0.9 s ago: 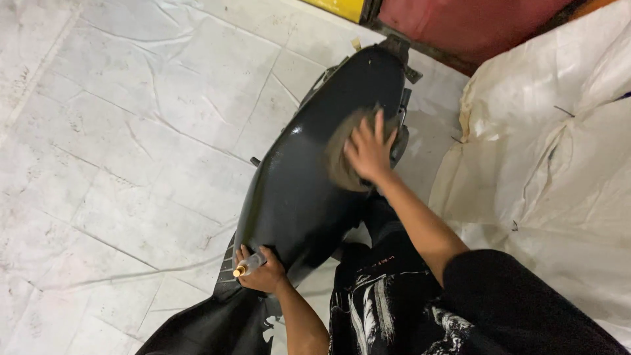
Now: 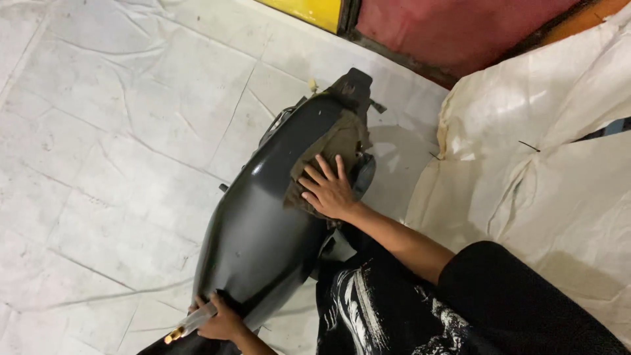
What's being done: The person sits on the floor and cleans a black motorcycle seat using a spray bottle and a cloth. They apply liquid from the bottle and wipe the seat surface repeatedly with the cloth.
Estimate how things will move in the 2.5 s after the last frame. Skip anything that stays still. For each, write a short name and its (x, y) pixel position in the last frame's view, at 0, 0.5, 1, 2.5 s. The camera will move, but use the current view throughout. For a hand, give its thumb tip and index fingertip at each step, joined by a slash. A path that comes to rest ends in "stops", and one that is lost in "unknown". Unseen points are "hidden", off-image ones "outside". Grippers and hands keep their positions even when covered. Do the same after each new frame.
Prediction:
olive-brown cloth: (330, 158) (322, 149) (308, 165) (322, 208)
small clear spray bottle with gold nozzle: (194, 320) (227, 318) (230, 300) (266, 334)
left hand: (212, 294)/(195, 297) (233, 291)/(217, 297) (232, 279)/(208, 290) (286, 334)/(272, 327)
right hand: (301, 189)/(299, 173) (295, 191)/(292, 181) (294, 214)/(289, 203) (318, 210)/(303, 197)

